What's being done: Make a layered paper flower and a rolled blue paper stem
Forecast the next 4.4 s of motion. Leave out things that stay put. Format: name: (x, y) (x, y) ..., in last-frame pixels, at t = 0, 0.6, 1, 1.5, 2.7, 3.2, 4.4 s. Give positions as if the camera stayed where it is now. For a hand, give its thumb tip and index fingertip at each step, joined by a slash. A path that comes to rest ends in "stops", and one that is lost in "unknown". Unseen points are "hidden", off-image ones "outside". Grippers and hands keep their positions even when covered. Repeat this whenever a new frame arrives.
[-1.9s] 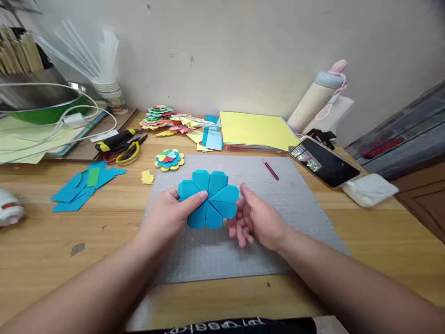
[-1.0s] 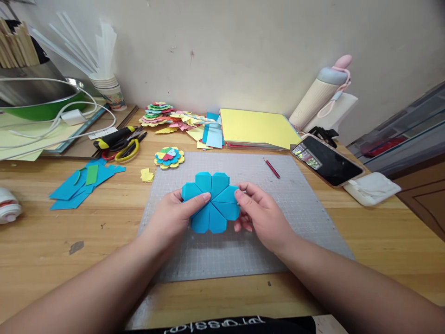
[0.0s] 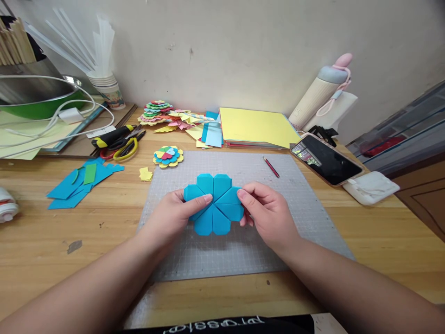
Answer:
blue folded paper flower: (213, 203) (212, 201) (214, 206) (211, 201) (214, 207) (216, 216) (217, 230)
left hand: (215, 194)/(217, 201) (214, 192)/(214, 195) (216, 196)/(215, 201) (213, 193)/(213, 198) (216, 199)/(216, 205) (219, 206)/(222, 210) (224, 221)/(218, 225)
right hand: (237, 190)/(238, 204) (232, 191)/(232, 192) (224, 204)/(227, 208) (230, 191)/(231, 199) (226, 205)/(230, 202) (222, 219)/(233, 224) (218, 230)/(221, 234)

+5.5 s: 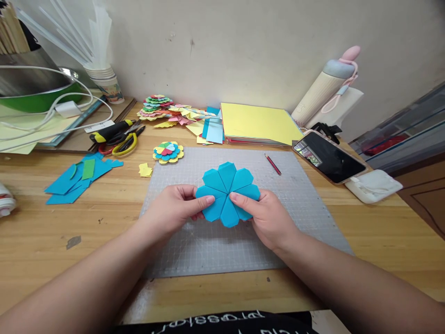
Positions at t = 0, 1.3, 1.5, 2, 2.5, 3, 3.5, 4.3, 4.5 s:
blue folded paper flower: (227, 194) (227, 196) (224, 200) (221, 206) (220, 211) (216, 215) (216, 228) (213, 202) (210, 198)
left hand: (218, 198)/(208, 208) (218, 200)/(210, 211) (221, 205)/(214, 206) (222, 199)/(220, 205) (212, 187)/(204, 195) (218, 201)/(202, 202) (221, 215)/(219, 219) (216, 193)/(212, 194) (215, 192)/(209, 191)
right hand: (231, 194)/(232, 207) (228, 195)/(233, 211) (226, 199)/(233, 213) (222, 205)/(227, 215) (220, 208)/(227, 218) (218, 213)/(226, 222) (219, 226)/(227, 232) (230, 193)/(228, 206) (227, 195)/(225, 202)

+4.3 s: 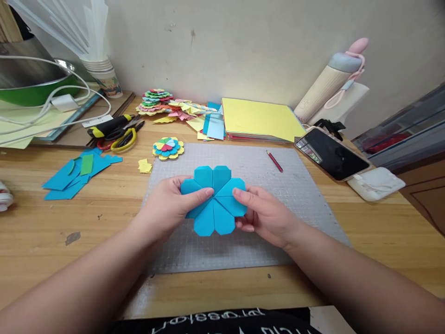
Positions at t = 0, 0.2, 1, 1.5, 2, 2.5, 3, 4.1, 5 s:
blue folded paper flower: (214, 199) (210, 194) (218, 211) (216, 206) (209, 189) (211, 190) (210, 188) (214, 191) (210, 190)
left hand: (217, 189)/(212, 190) (216, 188)/(210, 187) (222, 210)/(217, 213) (221, 200)/(215, 205) (212, 184)/(212, 187) (214, 185)/(213, 188) (211, 184)/(215, 183) (218, 187)/(217, 190) (216, 185)/(215, 188)
right hand: (232, 189)/(229, 202) (228, 191)/(226, 198) (226, 203)/(225, 204) (231, 194)/(225, 192) (224, 196)/(228, 207) (226, 196)/(230, 207) (228, 195)/(230, 206) (224, 198)/(228, 213) (233, 186)/(229, 198)

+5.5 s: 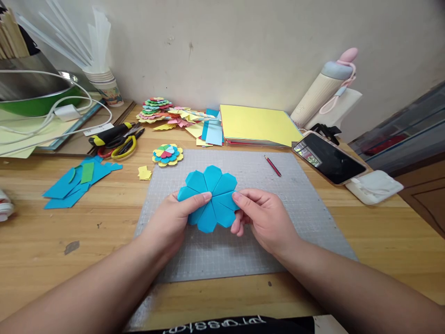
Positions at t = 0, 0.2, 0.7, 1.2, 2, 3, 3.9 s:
blue folded paper flower: (210, 198) (210, 198) (209, 196) (212, 198) (224, 228) (225, 238) (221, 218)
left hand: (213, 191)/(214, 196) (213, 191)/(214, 194) (211, 190)/(213, 193) (215, 192)/(216, 196) (202, 223)/(216, 224) (207, 224)/(224, 225) (223, 210)/(216, 216)
right hand: (232, 194)/(229, 209) (231, 194)/(229, 209) (226, 198)/(227, 215) (229, 197)/(228, 213) (247, 189)/(228, 233) (229, 230)/(225, 240) (222, 220)/(220, 228)

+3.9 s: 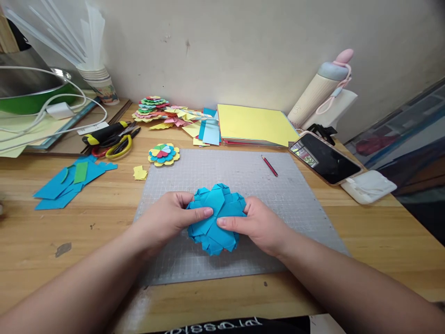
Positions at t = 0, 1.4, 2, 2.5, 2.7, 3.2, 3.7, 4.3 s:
blue folded paper flower: (216, 219) (214, 215) (218, 209) (218, 210) (219, 209) (219, 210) (233, 197) (251, 304)
left hand: (218, 211)/(212, 217) (218, 208)/(213, 209) (225, 212)/(219, 206) (224, 210)/(218, 211) (223, 209)/(222, 207) (209, 191)/(198, 199) (203, 183)/(200, 179) (220, 276)/(226, 265)
right hand: (217, 221)/(215, 228) (215, 212)/(211, 214) (217, 208)/(212, 207) (217, 208)/(211, 205) (218, 207)/(213, 207) (219, 207)/(214, 208) (230, 200)/(222, 199) (272, 285)/(238, 272)

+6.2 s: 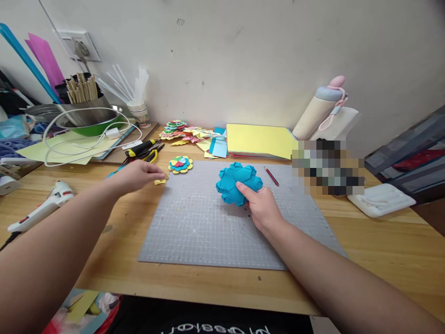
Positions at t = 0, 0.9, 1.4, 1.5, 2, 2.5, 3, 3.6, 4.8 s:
blue folded paper flower: (238, 184) (250, 177) stops
small yellow paper square: (160, 181) (198, 231) stops
white hot glue gun: (45, 206) (119, 241) (154, 258) (160, 261) stops
right hand: (237, 182)/(235, 179) (248, 174)/(248, 174) stops

